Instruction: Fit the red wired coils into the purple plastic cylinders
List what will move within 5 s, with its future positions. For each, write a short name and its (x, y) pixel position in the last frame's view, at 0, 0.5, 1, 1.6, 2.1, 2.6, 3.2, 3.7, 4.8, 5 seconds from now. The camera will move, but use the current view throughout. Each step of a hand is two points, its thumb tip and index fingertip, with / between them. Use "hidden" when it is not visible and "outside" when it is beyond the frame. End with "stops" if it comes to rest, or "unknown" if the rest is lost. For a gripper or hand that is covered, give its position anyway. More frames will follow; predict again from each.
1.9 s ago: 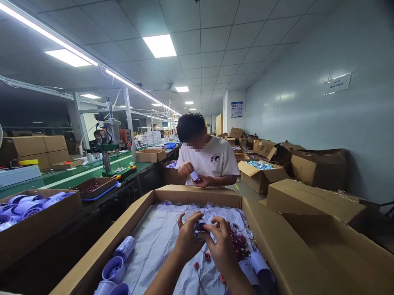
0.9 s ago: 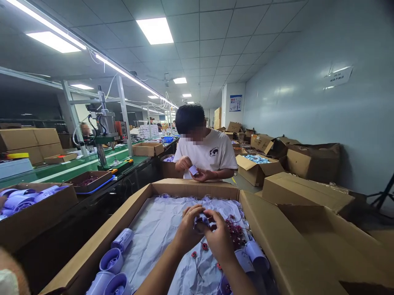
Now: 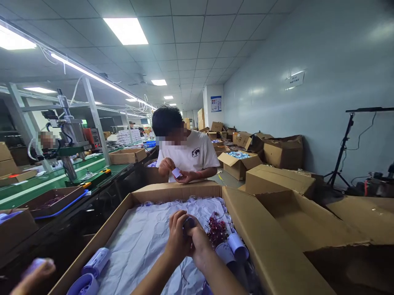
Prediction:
purple plastic cylinder: (189, 225) (177, 224) (179, 230) (184, 232) (177, 230) (170, 238) (229, 207) (292, 224) stops
left hand: (184, 232)/(190, 217) (184, 225)/(180, 214) (181, 228)/(185, 216) (187, 233)/(189, 222) (185, 231)/(183, 216) (198, 245)/(191, 225) (191, 241)/(187, 229) (188, 234)/(183, 237) (181, 225)/(184, 231) (181, 224)/(184, 231)
right hand: (185, 234)/(184, 215) (184, 219)/(186, 215) (186, 226)/(177, 223) (192, 228)/(181, 229) (186, 222)/(185, 216) (186, 224)/(184, 224) (241, 207)/(241, 203) (280, 199)/(283, 203) (180, 229)/(176, 219) (196, 207)/(191, 208)

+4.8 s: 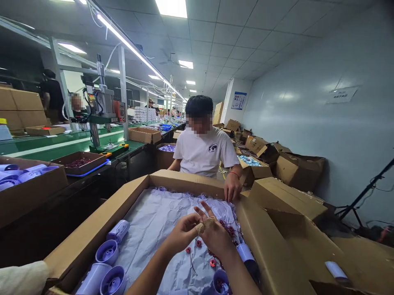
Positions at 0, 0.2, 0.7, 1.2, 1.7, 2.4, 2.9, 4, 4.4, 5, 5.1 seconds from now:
tan adhesive bandage strip: (204, 225) (201, 224) (197, 219) (200, 215) (201, 218) (204, 219) (203, 219) (196, 223) (191, 235) (197, 223) (197, 222)
left hand: (206, 226)/(203, 229) (205, 224)/(202, 229) (200, 216)/(194, 220) (194, 213)/(189, 217) (200, 220)/(193, 223) (202, 222)/(197, 225) (201, 220)/(196, 223) (192, 210)/(196, 214) (186, 206)/(190, 203) (200, 223)/(191, 228) (199, 224)/(188, 225)
right hand: (197, 225)/(194, 214) (214, 208)/(206, 206) (202, 220)/(196, 216) (204, 222)/(200, 216) (211, 213)/(211, 213) (213, 211)/(215, 214) (213, 211)/(214, 218) (194, 226)/(197, 230) (189, 236)/(191, 238) (200, 217)/(202, 222) (201, 216)/(203, 222)

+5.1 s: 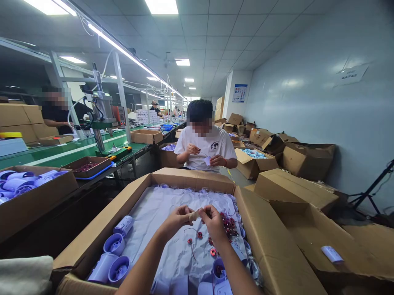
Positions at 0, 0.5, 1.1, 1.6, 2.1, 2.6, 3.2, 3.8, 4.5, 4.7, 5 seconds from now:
tan adhesive bandage strip: (195, 215) (199, 216) (200, 214) (195, 220) (191, 223) (192, 222) (196, 217) (199, 215) (199, 215) (194, 219) (195, 222)
left hand: (197, 216)/(187, 218) (199, 221)/(194, 224) (195, 217)/(193, 218) (194, 217)/(195, 214) (193, 212)/(191, 211) (194, 220)/(192, 215) (198, 223)/(197, 219) (202, 216)/(196, 220) (197, 216)/(192, 213) (195, 219)/(193, 216) (194, 223)/(192, 220)
right hand: (199, 209)/(202, 214) (206, 205)/(207, 210) (210, 206)/(212, 211) (196, 222)/(200, 225) (194, 231)/(194, 234) (193, 224)/(193, 226) (199, 211)/(202, 216) (201, 209)/(204, 215) (201, 212)/(203, 217) (195, 218)/(199, 222) (192, 228)/(196, 229)

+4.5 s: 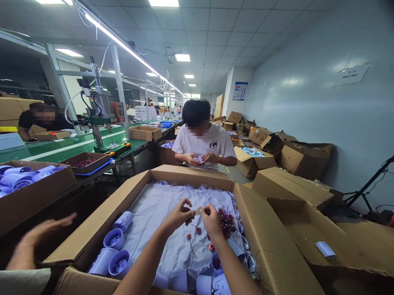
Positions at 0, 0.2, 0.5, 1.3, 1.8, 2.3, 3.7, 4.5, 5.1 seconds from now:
tan adhesive bandage strip: (198, 211) (193, 215) (194, 218) (197, 216) (195, 216) (193, 220) (198, 212) (193, 214) (194, 211)
left hand: (196, 212)/(191, 209) (194, 215)/(192, 212) (193, 219)/(191, 216) (202, 215)/(198, 217) (198, 213)/(192, 217) (196, 217)/(192, 217) (201, 215)/(193, 218) (196, 212)/(189, 218) (199, 210)/(199, 211)
right hand: (200, 208)/(202, 213) (194, 214)/(197, 218) (191, 223)/(194, 224) (195, 216)/(199, 219) (194, 218)/(197, 222) (193, 220)/(192, 220) (198, 205)/(199, 211) (195, 213)/(193, 219) (196, 213)/(198, 217)

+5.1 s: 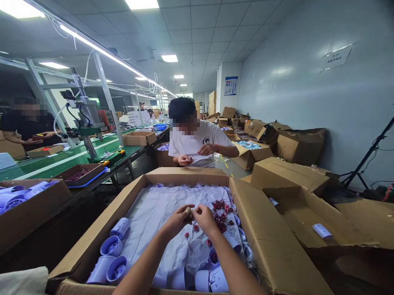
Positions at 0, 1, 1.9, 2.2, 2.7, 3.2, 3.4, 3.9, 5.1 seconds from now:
tan adhesive bandage strip: (190, 211) (191, 209) (181, 209) (184, 210) (188, 211) (195, 210) (194, 210) (193, 209) (197, 202)
left hand: (194, 209)/(196, 209) (192, 208)/(188, 209) (184, 205)/(182, 207) (184, 200)/(183, 201) (190, 205)/(186, 204) (194, 216)/(193, 205) (199, 213)/(194, 217) (195, 213)/(189, 216) (196, 210)/(196, 205)
right hand: (193, 212)/(194, 216) (190, 208)/(196, 214) (204, 196)/(203, 202) (184, 213)/(183, 214) (183, 215)/(186, 213) (194, 207)/(195, 206) (193, 208)/(195, 206) (200, 199)/(202, 201) (194, 203)/(196, 203)

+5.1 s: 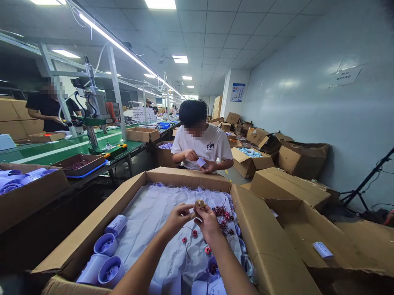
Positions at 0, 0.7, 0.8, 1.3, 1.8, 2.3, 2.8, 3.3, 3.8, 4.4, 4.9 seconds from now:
tan adhesive bandage strip: (199, 206) (192, 210) (193, 210) (190, 209) (191, 211) (194, 211) (192, 210) (196, 209) (193, 209) (196, 208) (193, 213)
left hand: (198, 214)/(197, 209) (192, 208)/(190, 211) (192, 208)/(191, 210) (192, 210)/(193, 208) (194, 209)/(196, 210) (192, 208)/(193, 210) (194, 210)/(191, 212) (191, 212)/(193, 208) (192, 207)/(187, 206) (191, 210)/(189, 213) (193, 212)/(193, 214)
right hand: (196, 206)/(197, 207) (196, 207)/(195, 207) (197, 205)/(197, 204) (196, 205)/(193, 206) (192, 208)/(189, 210) (198, 204)/(197, 208) (195, 207)/(194, 210) (201, 204)/(200, 207) (200, 204)/(199, 209) (206, 201)/(204, 208) (192, 216)/(192, 222)

